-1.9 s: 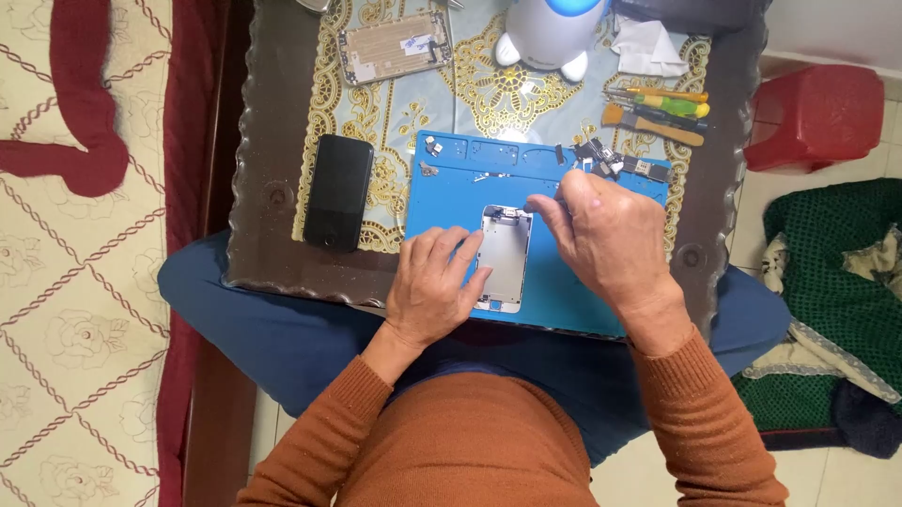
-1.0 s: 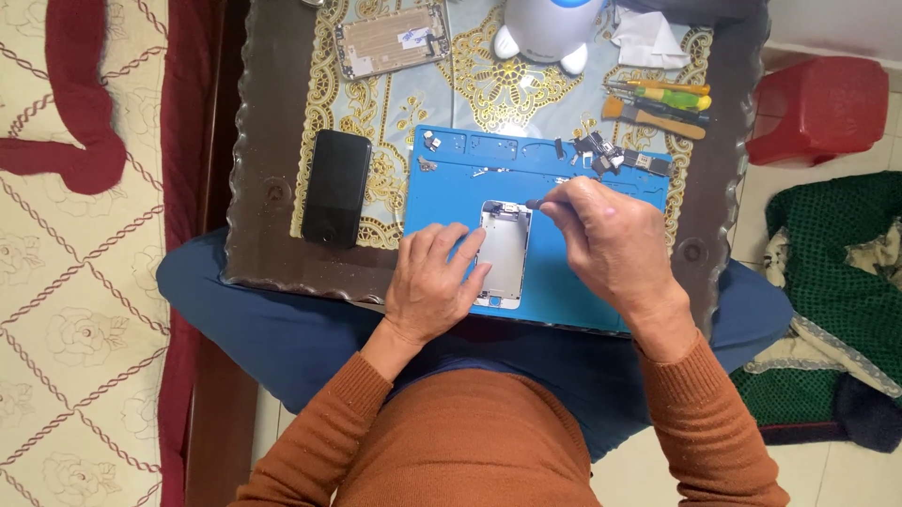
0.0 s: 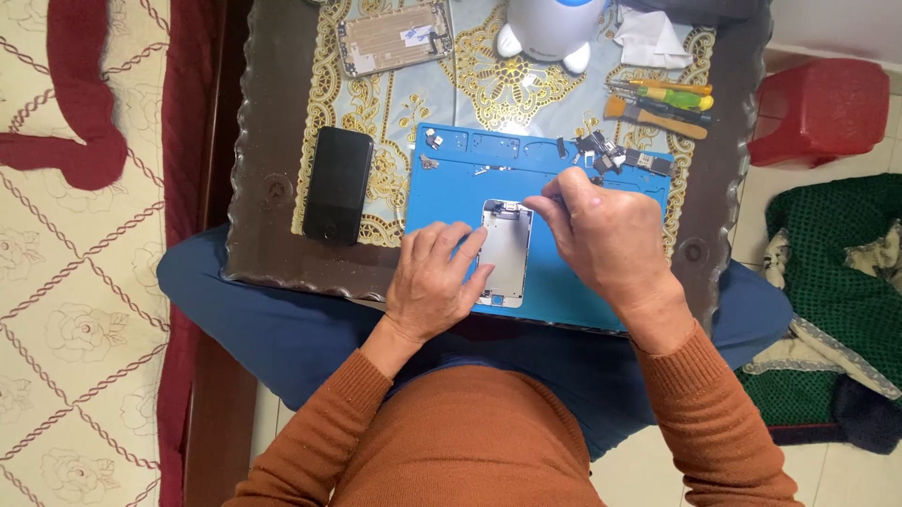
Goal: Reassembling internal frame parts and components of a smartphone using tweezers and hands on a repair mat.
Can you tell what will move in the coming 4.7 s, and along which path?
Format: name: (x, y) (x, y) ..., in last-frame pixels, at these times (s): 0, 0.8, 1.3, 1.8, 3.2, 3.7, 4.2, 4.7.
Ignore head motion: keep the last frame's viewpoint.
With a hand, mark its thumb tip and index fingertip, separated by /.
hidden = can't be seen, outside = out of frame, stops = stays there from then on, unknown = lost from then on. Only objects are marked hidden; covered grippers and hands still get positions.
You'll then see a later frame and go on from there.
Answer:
right hand: (538, 199)/(555, 197) (537, 189)/(542, 191) (535, 188)/(537, 174) (548, 184)/(540, 165) (550, 194)/(538, 151) (544, 192)/(543, 151) (563, 191)/(553, 151) (566, 192)/(555, 152)

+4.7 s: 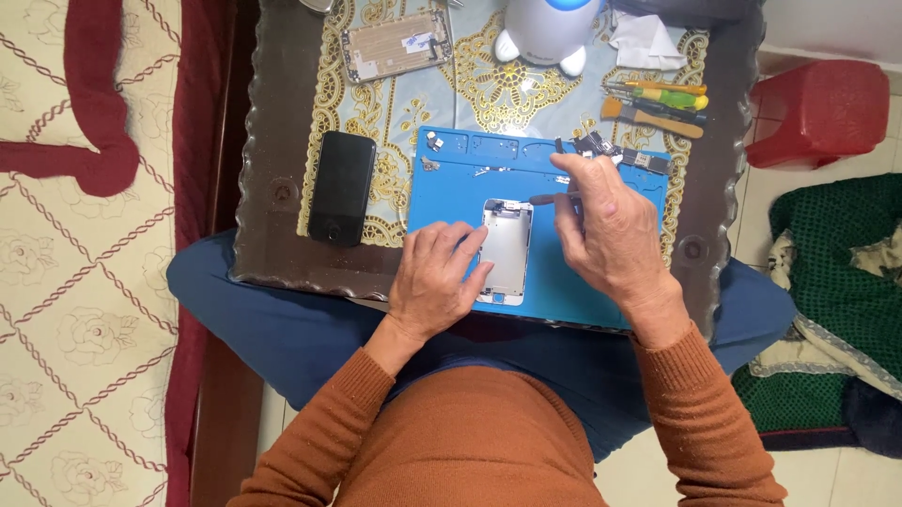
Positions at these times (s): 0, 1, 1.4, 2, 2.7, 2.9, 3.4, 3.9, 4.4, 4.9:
precision screwdriver with copper-coloured handle: (554, 199) (544, 199) (543, 199) (546, 200) (517, 204) (482, 209) (468, 213) (466, 213) (469, 222) (567, 232)
left hand: (492, 262)/(486, 228) (493, 261)/(486, 227) (491, 261)/(486, 227) (491, 261)/(485, 227) (491, 259)/(485, 234) (471, 255)/(464, 233) (423, 223)/(413, 208) (427, 221)/(419, 201) (430, 221)/(423, 199) (482, 246)/(475, 234)
right hand: (564, 194)/(553, 155) (548, 193)/(539, 158) (549, 195)/(536, 154) (550, 190)/(538, 157) (528, 205)/(521, 178) (490, 220)/(480, 206) (477, 221)/(465, 212) (477, 221)/(463, 212) (481, 232)/(469, 220) (579, 254)/(570, 241)

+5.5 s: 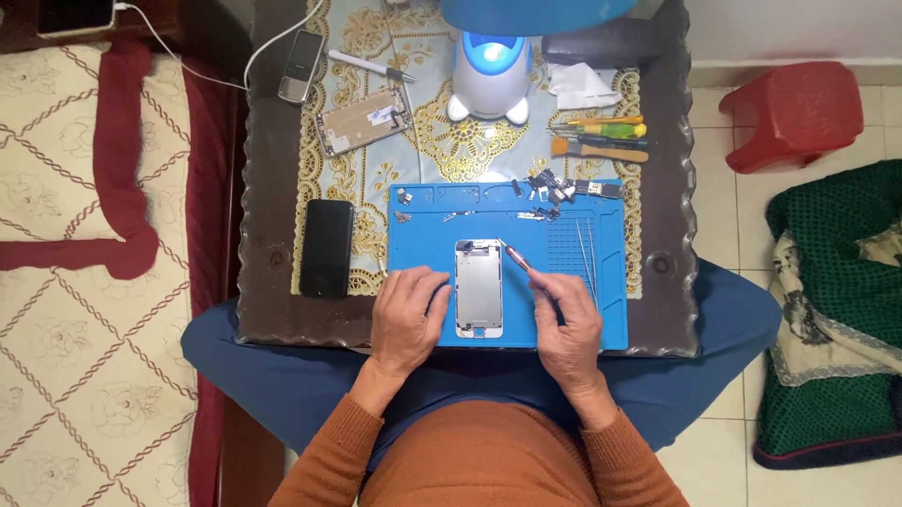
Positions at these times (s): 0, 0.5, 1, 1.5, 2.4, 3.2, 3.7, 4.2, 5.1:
precision screwdriver with copper-coloured handle: (526, 268) (524, 271) (526, 261) (521, 264) (499, 235) (493, 233) (491, 233) (483, 231) (479, 230)
right hand: (537, 287)/(526, 271) (531, 293)/(522, 276) (531, 288)/(522, 270) (528, 287)/(522, 270) (492, 235)/(496, 228) (484, 232)/(489, 229) (477, 232)/(492, 228) (469, 220)/(502, 227) (475, 223)/(491, 226)

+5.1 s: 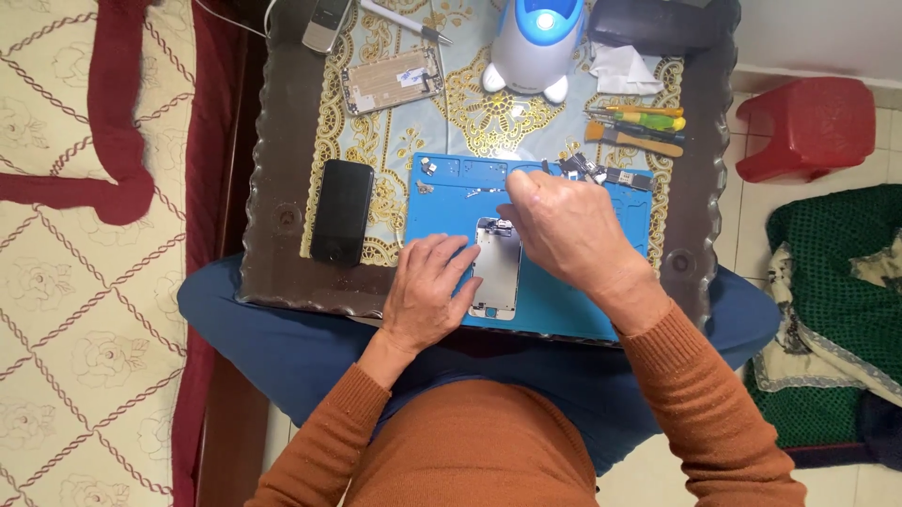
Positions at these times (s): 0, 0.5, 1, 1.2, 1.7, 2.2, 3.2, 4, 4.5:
right hand: (508, 204)/(526, 208) (507, 202)/(528, 205) (510, 205)/(514, 204) (512, 207)/(511, 209) (506, 194)/(514, 200) (508, 198)/(509, 193) (519, 206)/(509, 184) (528, 207)/(510, 182) (527, 208)/(511, 185)

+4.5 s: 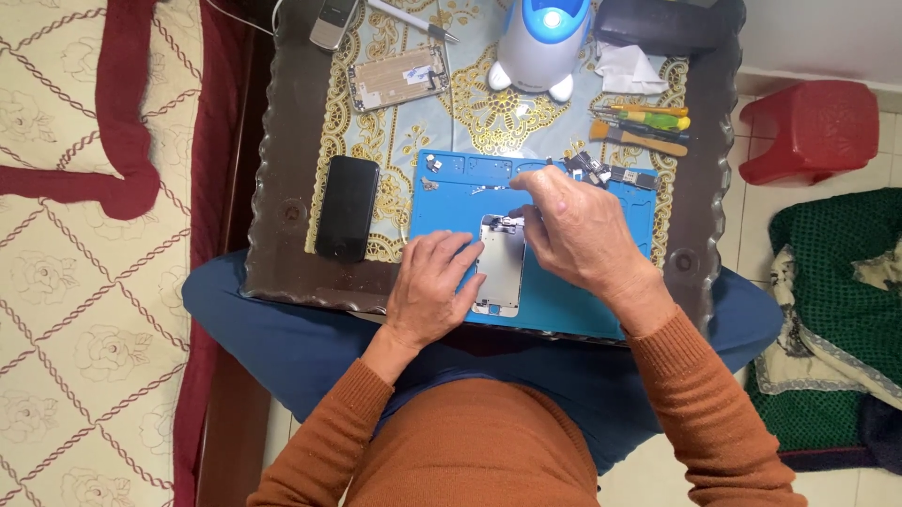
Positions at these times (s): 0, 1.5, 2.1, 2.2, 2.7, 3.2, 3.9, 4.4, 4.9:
precision screwdriver with copper-coloured handle: (526, 210) (528, 202) (466, 216) (464, 218) (486, 225) (568, 231) (542, 242) stops
left hand: (487, 273)/(483, 242) (484, 270)/(482, 242) (421, 222)/(416, 216) (428, 219)/(425, 213) (433, 215)/(430, 213) (438, 241)/(441, 231) (432, 247)/(440, 231) stops
right hand: (532, 206)/(516, 182) (535, 195)/(518, 175) (470, 213)/(466, 214) (469, 214)/(463, 216) (484, 223)/(481, 220) (571, 248)/(582, 251) (641, 28)/(631, 12) outside outside

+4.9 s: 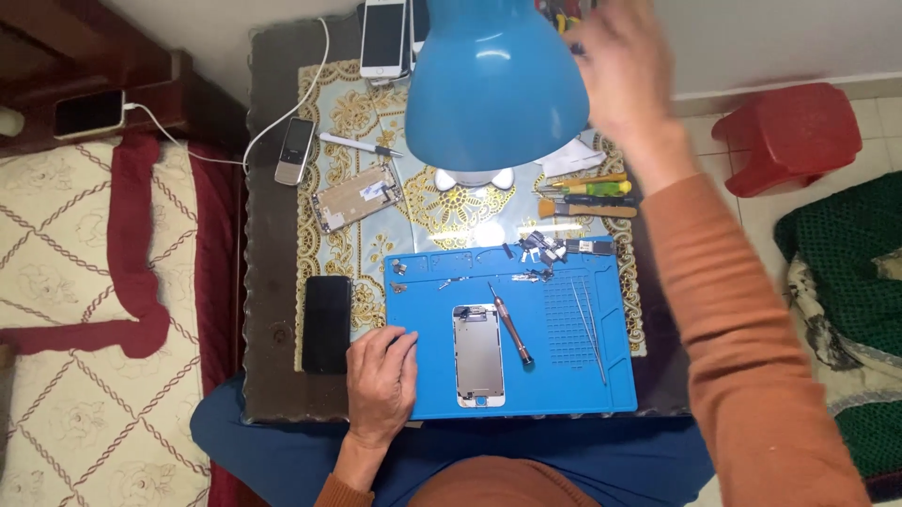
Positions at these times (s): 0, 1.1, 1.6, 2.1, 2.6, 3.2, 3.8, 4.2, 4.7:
precision screwdriver with copper-coloured handle: (510, 327) (510, 327) (510, 327) (512, 329) (517, 336) (524, 338) (529, 339) (537, 329) (578, 308)
left hand: (413, 349)/(414, 334) (422, 353)/(422, 339) (480, 410)/(467, 373) (483, 403)/(467, 368) (482, 402)/(469, 367) (480, 394)/(466, 352) (476, 378)/(465, 347) stops
right hand: (563, 52)/(570, 42) (553, 282)/(552, 279) (519, 359)/(537, 353) (533, 352)/(544, 355) (532, 363)/(538, 359) (529, 369)/(523, 358) (586, 335)/(606, 319) (537, 350)/(552, 357) (575, 326)/(591, 343)

